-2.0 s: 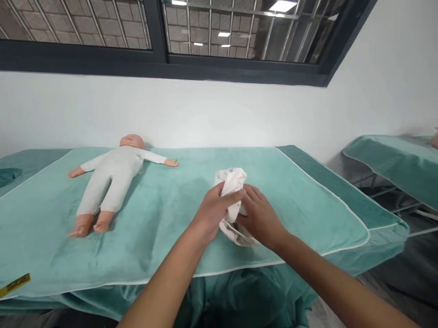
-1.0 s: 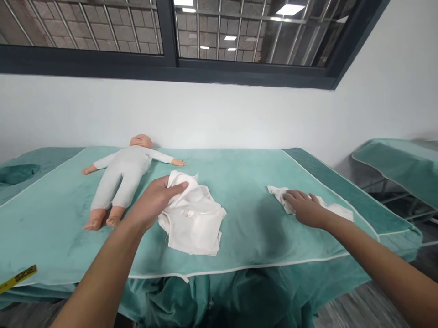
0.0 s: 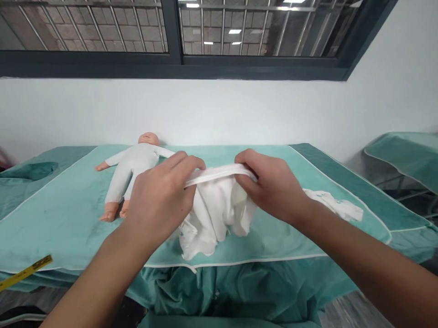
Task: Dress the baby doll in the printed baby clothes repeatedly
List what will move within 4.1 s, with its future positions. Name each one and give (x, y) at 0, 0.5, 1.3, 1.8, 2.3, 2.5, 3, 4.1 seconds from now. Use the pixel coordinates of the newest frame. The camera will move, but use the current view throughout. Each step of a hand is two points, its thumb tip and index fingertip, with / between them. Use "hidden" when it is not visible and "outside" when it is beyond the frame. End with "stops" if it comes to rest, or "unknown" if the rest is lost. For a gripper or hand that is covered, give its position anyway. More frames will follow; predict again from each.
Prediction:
white printed baby shirt: (214, 205) (219, 181) (217, 184) (216, 179) (216, 175) (216, 175) (216, 177) (212, 178)
left hand: (193, 181)/(202, 175) (170, 175)/(173, 169) (208, 172)/(206, 169) (203, 166)/(198, 161) (202, 164)/(197, 161) (201, 163)/(196, 161) (201, 165)/(198, 164) (203, 178)/(199, 171)
right hand: (242, 174)/(239, 174) (278, 171)/(267, 168) (220, 171)/(219, 167) (226, 165)/(225, 157) (229, 164)/(228, 152) (233, 163)/(229, 153) (231, 164)/(231, 156) (218, 175)/(218, 169)

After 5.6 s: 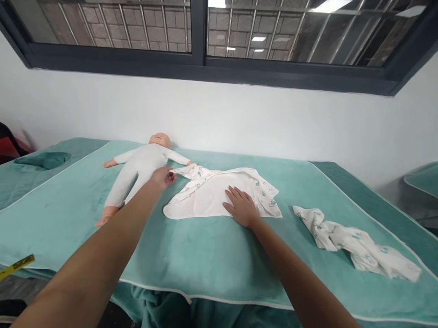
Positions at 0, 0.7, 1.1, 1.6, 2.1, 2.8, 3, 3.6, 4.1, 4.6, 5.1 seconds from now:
white printed baby shirt: (218, 192) (224, 191) (228, 192) (228, 193) (228, 193) (227, 193) (225, 193) (227, 192) (223, 192) stops
right hand: (224, 204)/(225, 192) (226, 203)/(225, 193) (272, 189)/(273, 191) (284, 176)/(286, 175) unknown

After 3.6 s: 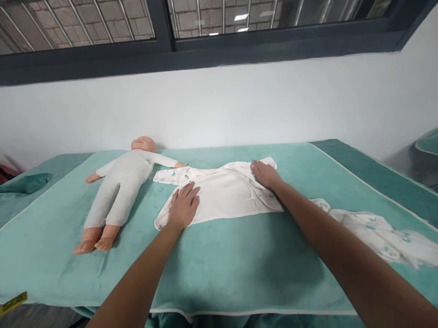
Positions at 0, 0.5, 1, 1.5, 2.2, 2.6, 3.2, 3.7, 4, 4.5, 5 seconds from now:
white printed baby shirt: (221, 191) (215, 192) (211, 193) (215, 193) (217, 194) (217, 191) (213, 191) (213, 191) (216, 191) stops
left hand: (196, 198)/(199, 190) (195, 203)/(201, 194) (196, 203)/(202, 193) (203, 183)/(205, 173) (207, 177)/(206, 170) (216, 193)/(217, 183) (220, 218)/(220, 202) unknown
right hand: (252, 169)/(249, 168) (230, 176)/(227, 172) (206, 176)/(206, 170) (208, 175)/(208, 167) (217, 174)/(217, 168) (220, 183)/(222, 174) (222, 200)/(224, 188) (229, 205)/(229, 189) (246, 192)/(239, 183) (250, 171)/(248, 171) (241, 179)/(239, 176)

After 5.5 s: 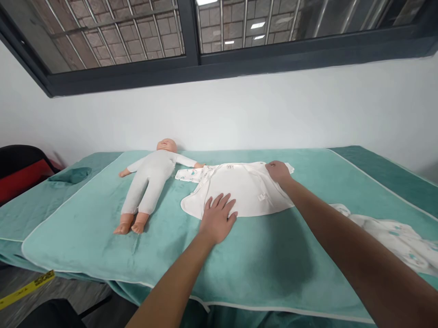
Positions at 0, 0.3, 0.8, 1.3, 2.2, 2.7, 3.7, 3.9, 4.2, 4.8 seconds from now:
right hand: (268, 166)/(268, 168) (263, 169)/(257, 167) (250, 186)/(247, 177) (249, 176)/(247, 170) (263, 202)/(266, 192) (265, 206)/(266, 194) (266, 207)/(263, 197) (251, 202)/(248, 192) (178, 173)/(183, 164) (158, 149)/(163, 152)

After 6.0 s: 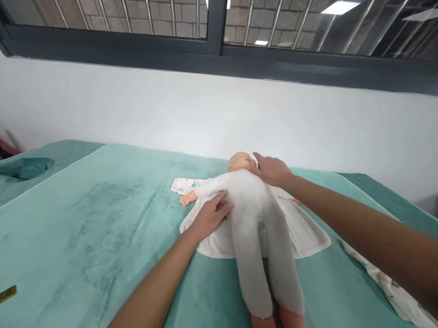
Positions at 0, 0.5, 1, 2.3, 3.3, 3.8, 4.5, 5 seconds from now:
baby doll with white cloth body: (253, 199) (252, 195) (252, 195) (266, 201) (256, 200) (247, 201) stops
white printed baby shirt: (250, 223) (229, 228) (228, 229) (234, 222) (254, 217) (255, 216) (251, 216) (270, 221)
left hand: (233, 205)/(232, 194) (222, 210)/(228, 207) (218, 207)/(226, 205) (208, 190)/(209, 187) (218, 187)/(222, 186) (214, 191)/(215, 185) (207, 208)/(208, 202) (256, 204)/(249, 212)
right hand: (246, 168)/(251, 160) (197, 197)/(201, 193) (193, 199)/(193, 195) (288, 184)/(289, 198) (273, 197)/(275, 187) (267, 196)/(266, 186) stops

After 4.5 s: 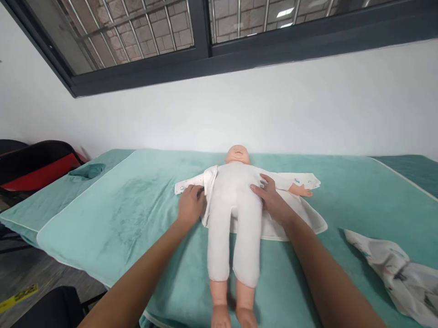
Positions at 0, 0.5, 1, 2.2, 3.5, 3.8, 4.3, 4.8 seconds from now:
white printed baby shirt: (243, 202) (242, 202) (245, 201) (260, 208) (247, 200) (235, 198) stops
left hand: (202, 194)/(205, 191) (229, 187)/(224, 194) (240, 193)/(236, 185) (270, 175)/(277, 172) (249, 167)/(253, 168) (223, 164)/(227, 165) (252, 185)/(248, 169) (236, 167)/(241, 161)
right hand: (251, 184)/(260, 175) (252, 185)/(260, 175) (251, 185)/(260, 175) (250, 194)/(246, 177) (265, 194)/(253, 174) (262, 204)/(244, 191) (257, 196)/(248, 198) (261, 183)/(257, 183)

